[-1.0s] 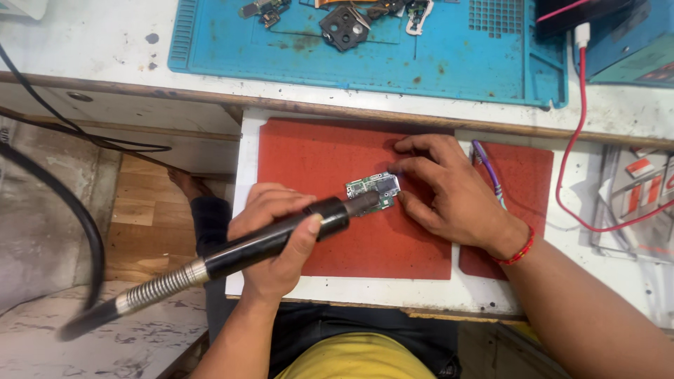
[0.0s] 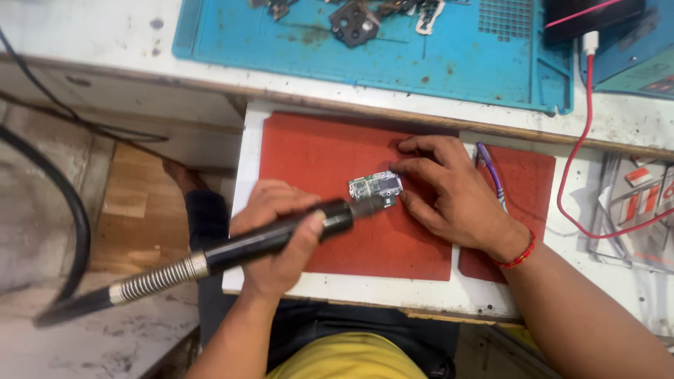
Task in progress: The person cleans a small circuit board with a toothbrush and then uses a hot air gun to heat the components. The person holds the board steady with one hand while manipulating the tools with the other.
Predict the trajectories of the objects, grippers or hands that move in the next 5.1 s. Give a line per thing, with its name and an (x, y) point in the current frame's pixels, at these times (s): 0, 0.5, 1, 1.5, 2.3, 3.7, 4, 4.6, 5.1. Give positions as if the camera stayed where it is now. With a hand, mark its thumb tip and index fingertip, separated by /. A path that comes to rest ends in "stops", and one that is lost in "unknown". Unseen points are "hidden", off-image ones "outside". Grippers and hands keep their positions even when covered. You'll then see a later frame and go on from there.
black hot air gun with metal nozzle: (244, 249) (240, 248) (238, 238) (230, 244) (235, 241) (223, 237) (222, 236) (245, 247) (227, 246)
left hand: (312, 213)/(305, 200) (313, 209)/(306, 196) (310, 201)/(304, 184) (309, 211)/(305, 193) (314, 211)/(309, 195) (303, 203)/(294, 188) (305, 206)/(297, 190) (317, 213)/(305, 192) (294, 203)/(287, 193)

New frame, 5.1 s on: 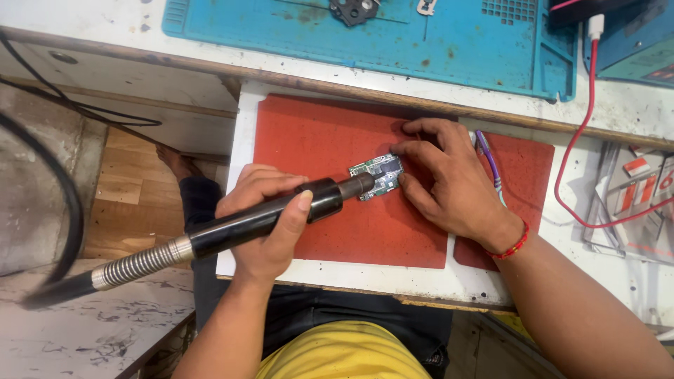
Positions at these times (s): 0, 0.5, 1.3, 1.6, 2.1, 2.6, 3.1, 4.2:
black hot air gun with metal nozzle: (230, 231) (230, 229) (240, 220) (223, 219) (218, 230) (227, 229) (229, 219) (232, 232)
left hand: (298, 189)/(291, 179) (301, 190)/(294, 176) (312, 188)/(307, 176) (300, 192)/(291, 176) (294, 189)/(287, 175) (304, 193)/(298, 177) (308, 191)/(305, 176) (302, 193)/(294, 179)
right hand: (406, 180)/(400, 149) (406, 178)/(400, 147) (410, 169)/(398, 141) (408, 172)/(398, 145) (409, 173)/(398, 146) (414, 175)/(404, 147) (409, 207)/(410, 185) (421, 199)/(411, 158)

